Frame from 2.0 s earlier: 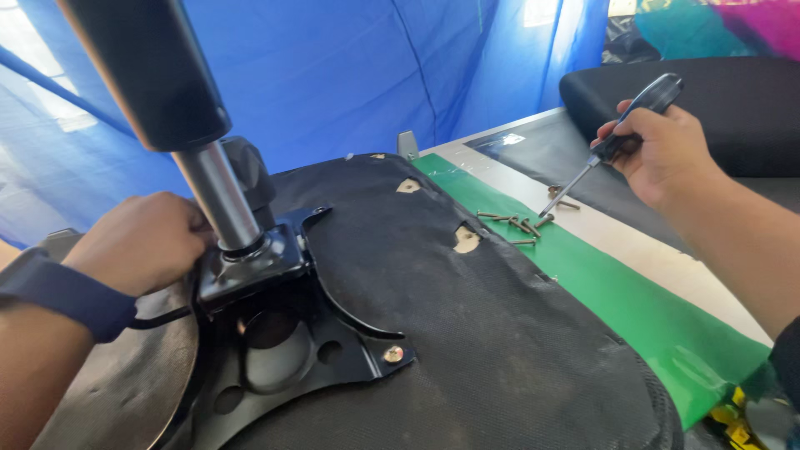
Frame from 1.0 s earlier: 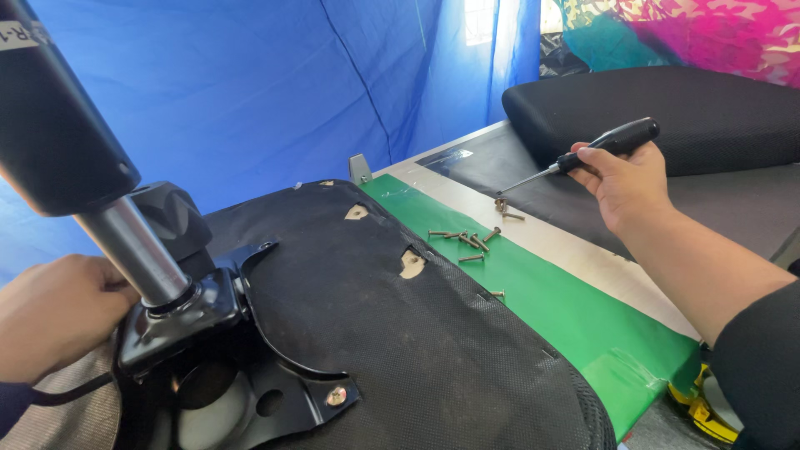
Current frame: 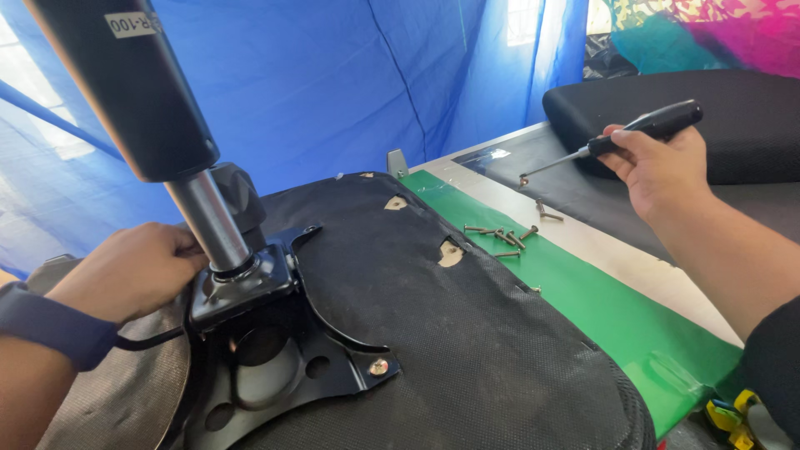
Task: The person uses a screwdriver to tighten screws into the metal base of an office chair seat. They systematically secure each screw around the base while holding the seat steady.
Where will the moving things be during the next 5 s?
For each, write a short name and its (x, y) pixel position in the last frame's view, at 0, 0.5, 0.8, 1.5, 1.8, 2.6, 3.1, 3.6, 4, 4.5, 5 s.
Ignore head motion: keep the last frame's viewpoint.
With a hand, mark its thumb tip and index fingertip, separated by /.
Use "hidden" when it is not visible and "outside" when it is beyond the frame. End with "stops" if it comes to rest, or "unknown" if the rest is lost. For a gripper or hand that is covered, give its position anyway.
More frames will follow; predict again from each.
black-handled screwdriver: (608, 144) (513, 100) (426, 105) (369, 147) (366, 152) (379, 155) (372, 161) (370, 151) (343, 132) (319, 137) (324, 137)
short brass screw: (522, 181) (425, 148) (342, 161) (292, 208) (293, 215) (302, 218) (305, 228) (292, 238) (292, 238) (294, 231) (299, 229)
left hand: (203, 260)/(191, 268) (188, 244)/(193, 237) (185, 225)/(191, 226) (195, 236)/(199, 244) (195, 247)/(197, 248) (198, 251)/(198, 253) (182, 241)/(185, 232) (170, 245)/(181, 227) (183, 252)/(179, 230) stops
right hand: (621, 131)/(638, 124) (525, 86)/(545, 73) (438, 91)/(450, 81) (381, 133)/(385, 127) (376, 141)/(381, 132) (387, 144)/(399, 127) (378, 152)/(391, 135) (376, 139)/(385, 128) (338, 109)/(357, 96) (300, 129)/(324, 92) (308, 130)/(330, 91)

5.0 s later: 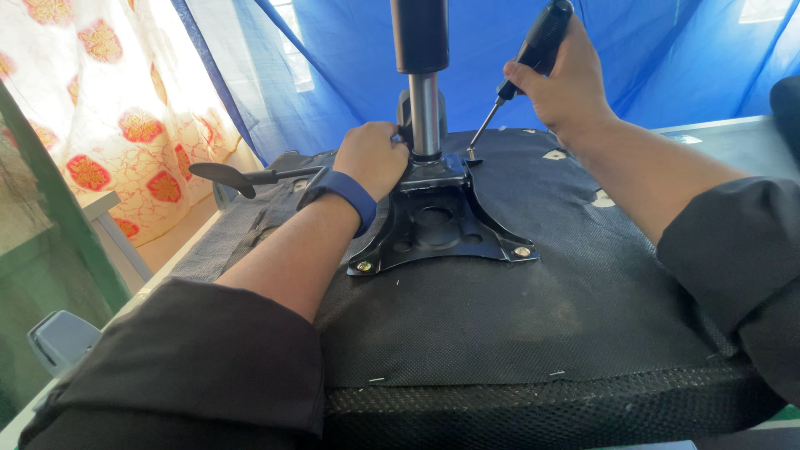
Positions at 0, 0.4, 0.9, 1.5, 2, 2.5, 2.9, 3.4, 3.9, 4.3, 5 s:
black-handled screwdriver: (518, 77) (528, 80) (515, 76) (510, 74) (499, 78) (503, 78) (509, 80) (495, 79) (506, 77) (510, 79) (516, 84)
left hand: (400, 144)/(398, 136) (401, 145)/(398, 140) (401, 144)/(398, 141) (420, 107)/(393, 79) (443, 119)/(430, 113) stops
right hand: (508, 70)/(534, 40) (518, 72)/(546, 43) (506, 68)/(533, 40) (501, 56)/(519, 51) (497, 70)/(503, 68) (511, 67)/(517, 72) (510, 62)/(511, 63) (492, 61)/(503, 53) (504, 58)/(509, 55) (509, 61)/(517, 59) (509, 68)/(529, 63)

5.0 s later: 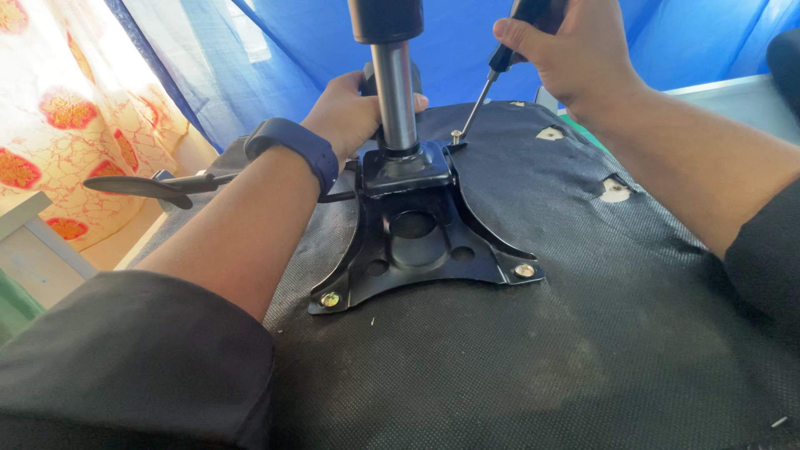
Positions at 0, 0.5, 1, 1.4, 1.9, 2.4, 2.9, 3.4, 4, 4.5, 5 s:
black-handled screwdriver: (506, 51) (507, 49) (510, 40) (497, 20) (490, 25) (491, 23) (481, 36) (463, 12) (451, 25) (447, 25) (452, 19)
short brass screw: (456, 138) (456, 138) (456, 138) (456, 138) (459, 135) (458, 134) (462, 142) (463, 123) (456, 125) (457, 125) (463, 120)
left hand: (422, 103)/(405, 97) (402, 87)/(363, 89) (376, 85)/(361, 68) (378, 83)/(361, 69) (373, 92)/(360, 78) (368, 87)/(371, 85) (340, 21)/(337, 28) outside/(409, 3) outside (452, 9)/outside outside
right hand: (498, 30)/(522, 22) (502, 30)/(525, 15) (507, 21)/(529, 2) (477, 7)/outside (473, 13)/outside (474, 8)/outside (456, 26)/outside outside (443, 0)/(451, 13) (436, 19)/(454, 15) (442, 24)/(456, 12)

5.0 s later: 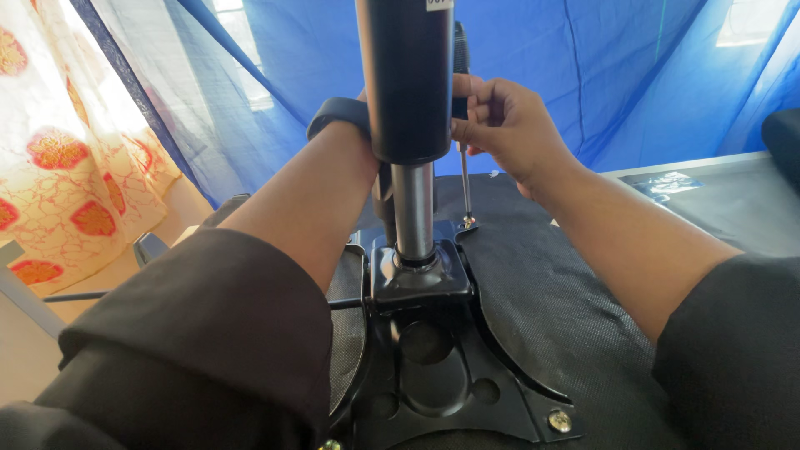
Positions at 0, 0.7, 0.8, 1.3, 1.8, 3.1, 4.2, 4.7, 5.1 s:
left hand: (470, 86)/(470, 94) (464, 95)/(456, 109) (461, 93)/(456, 107) (489, 92)/(459, 104) (467, 95)/(447, 95) (484, 83)/(484, 59) (474, 91)/(467, 89) (485, 84)/(477, 89) (493, 104)/(476, 105)
right hand: (450, 123)/(465, 110) (464, 123)/(466, 123) (466, 128)/(471, 121) (461, 137)/(468, 135) (468, 135)/(468, 128) (469, 115)/(469, 108) (473, 118)/(474, 119) (461, 131)/(472, 122) (467, 128)/(472, 122)

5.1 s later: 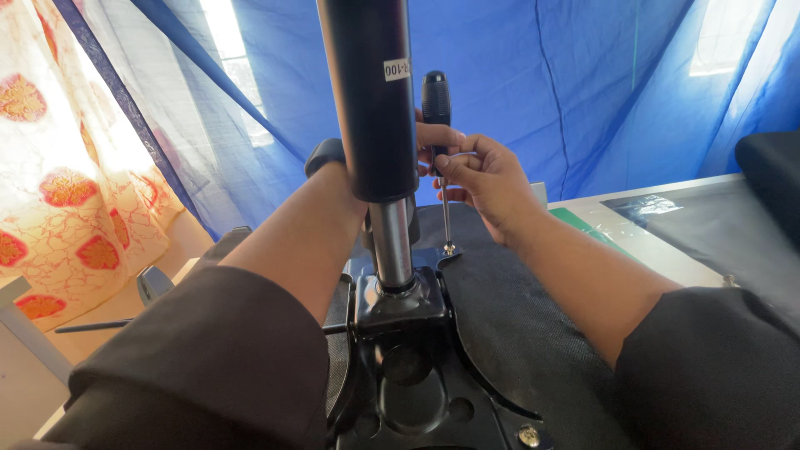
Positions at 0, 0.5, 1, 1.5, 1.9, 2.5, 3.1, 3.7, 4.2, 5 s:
black-handled screwdriver: (440, 157) (458, 160) (454, 154) (449, 158) (437, 165) (429, 155) (428, 163) (429, 160) (426, 166) (423, 157)
short brass screw: (449, 249) (449, 253) (450, 247) (441, 248) (439, 261) stops
left hand: (461, 139)/(448, 138) (492, 139)/(473, 145) (307, 154)/(306, 161) (580, 192)/(577, 187) (466, 87)/(463, 56) (451, 97)/(425, 75) (431, 97)/(415, 93) (445, 90)/(428, 82) (438, 85)/(423, 63) (451, 83)/(421, 63)
right hand: (441, 159)/(446, 153) (451, 167)/(462, 156) (447, 163)/(460, 154) (446, 169)/(447, 143) (426, 177)/(436, 170) (425, 184)/(435, 166) (423, 181)/(424, 174) (431, 175)/(429, 172) (438, 178)/(430, 167) (427, 185)/(428, 176)

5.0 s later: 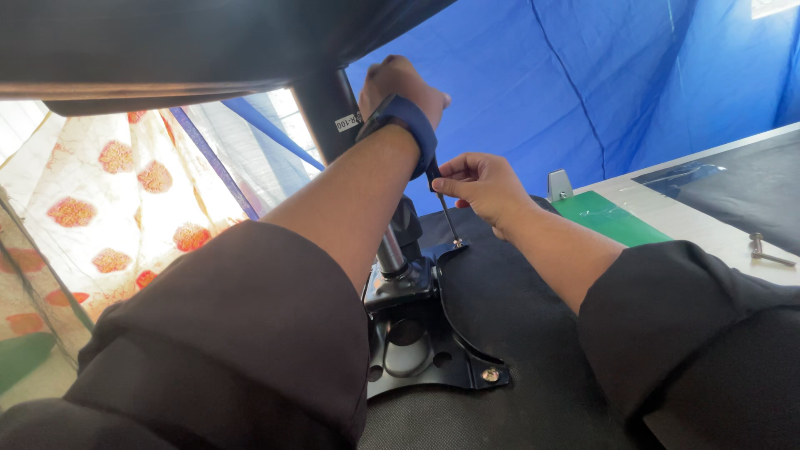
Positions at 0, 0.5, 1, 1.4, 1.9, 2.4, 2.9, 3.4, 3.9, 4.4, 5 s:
left hand: (438, 101)/(414, 92) (448, 95)/(393, 86) (443, 102)/(397, 93) (427, 102)/(403, 98) (421, 121)/(408, 116) (432, 131)/(413, 117) (428, 113)/(406, 106) (434, 92)/(411, 93) (429, 87)/(408, 87) (434, 98)/(415, 98) (448, 109)/(431, 106)

